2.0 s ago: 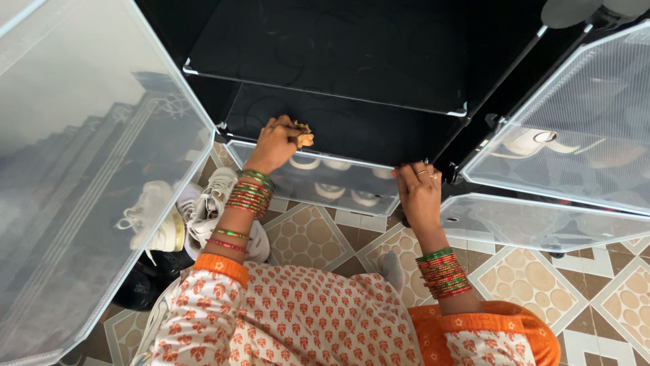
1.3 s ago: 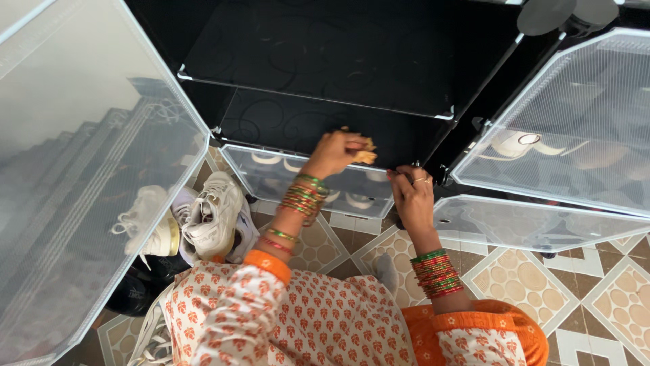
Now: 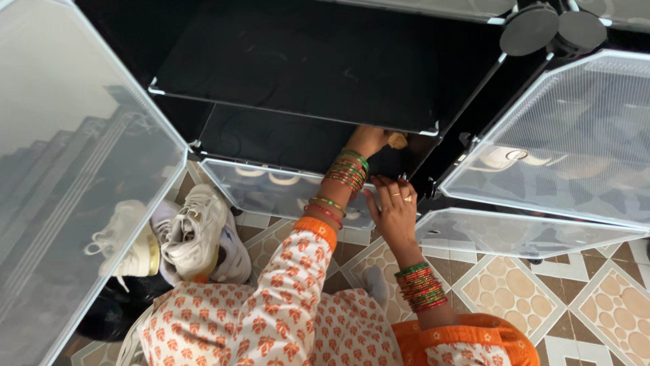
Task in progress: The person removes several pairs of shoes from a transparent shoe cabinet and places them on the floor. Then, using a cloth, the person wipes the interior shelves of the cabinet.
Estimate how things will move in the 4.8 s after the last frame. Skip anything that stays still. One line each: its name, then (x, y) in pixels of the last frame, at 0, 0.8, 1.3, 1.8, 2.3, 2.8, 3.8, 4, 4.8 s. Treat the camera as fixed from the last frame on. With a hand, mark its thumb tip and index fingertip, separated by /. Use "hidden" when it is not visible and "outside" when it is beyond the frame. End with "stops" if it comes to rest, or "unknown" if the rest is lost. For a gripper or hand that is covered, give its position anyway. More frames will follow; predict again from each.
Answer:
yellow-orange cleaning cloth: (396, 140) hidden hidden hidden hidden hidden (355, 131) (314, 125) (270, 116)
left hand: (391, 129)/(390, 121) (384, 108)/(373, 99) (323, 94)/(308, 82) (291, 80)/(272, 64) (338, 101)/(319, 82) (376, 116)/(371, 106) (347, 135)/(360, 133) (308, 129)/(315, 122) (270, 122)/(265, 114)

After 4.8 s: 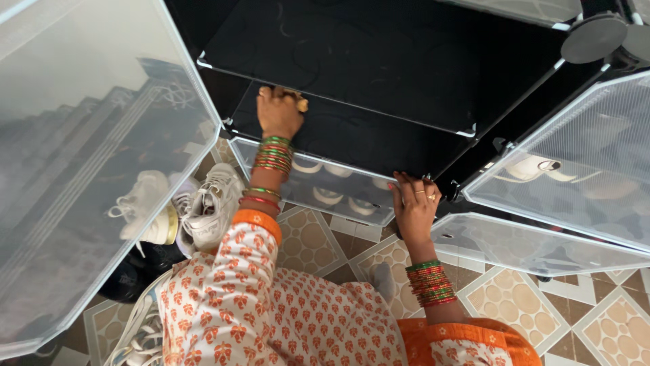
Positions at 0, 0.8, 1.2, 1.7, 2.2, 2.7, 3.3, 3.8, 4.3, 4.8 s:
yellow-orange cleaning cloth: (298, 102) (421, 153) (404, 156) (343, 137) (257, 111) (260, 118) (310, 138) (395, 165) (416, 168) (410, 164)
left hand: (297, 108)/(293, 99) (427, 155)/(418, 145) (400, 163)/(402, 153) (333, 142)/(342, 130) (258, 124)/(257, 120) (262, 133)/(245, 108) (313, 148)/(299, 131) (399, 184)/(389, 163) (414, 171)/(415, 163) (398, 171)/(406, 162)
right hand: (392, 185)/(397, 173) (393, 186)/(397, 177) (389, 185)/(396, 176) (390, 185)/(396, 179) (391, 185)/(395, 179) (392, 185)/(396, 179) (391, 186)/(395, 179) (415, 192)/(427, 180) (416, 191)/(428, 182) (410, 188)/(429, 182)

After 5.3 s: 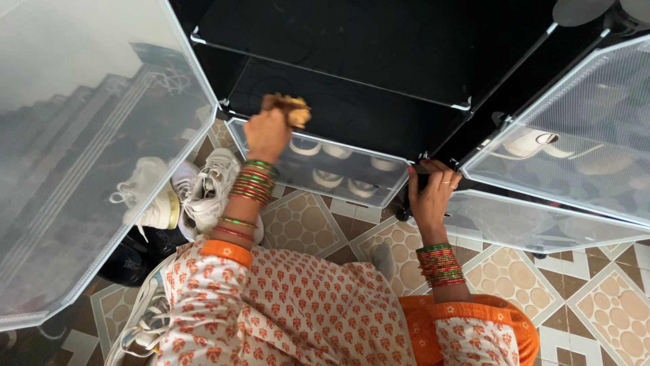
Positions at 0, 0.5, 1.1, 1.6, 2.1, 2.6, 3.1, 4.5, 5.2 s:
yellow-orange cleaning cloth: (292, 110) (249, 97) (257, 103) (307, 119) (383, 136) (418, 144) (390, 138) (264, 104) (353, 125)
left hand: (283, 121)/(280, 118) (242, 110)/(242, 93) (256, 116)/(250, 100) (307, 130)/(296, 113) (385, 154)/(378, 148) (416, 154)/(410, 146) (387, 142)/(387, 135) (267, 113)/(262, 101) (356, 138)/(348, 137)
right hand: (411, 169)/(425, 164) (412, 169)/(422, 164) (404, 171)/(419, 159) (404, 167)/(423, 159) (405, 166)/(425, 160) (407, 170)/(430, 162) (406, 168)/(415, 165) (405, 167)/(412, 159) (405, 166)/(413, 159)

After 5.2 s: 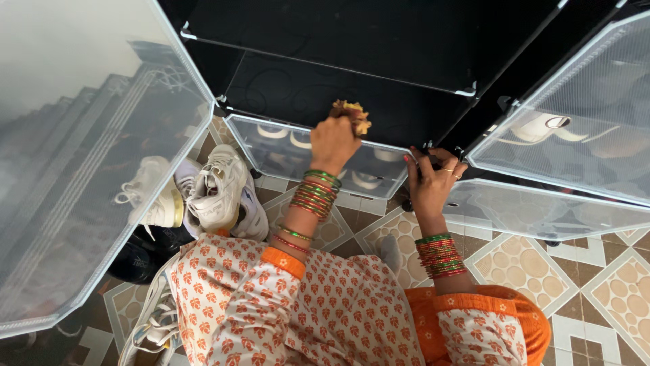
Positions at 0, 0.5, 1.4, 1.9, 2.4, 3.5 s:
yellow-orange cleaning cloth: (351, 117) (417, 129) (363, 111) (272, 86) (251, 88) (373, 128)
left hand: (355, 130)/(346, 129) (414, 137)/(421, 128) (354, 125)/(367, 107) (263, 92)/(256, 92) (255, 102)/(247, 102) (376, 134)/(375, 129)

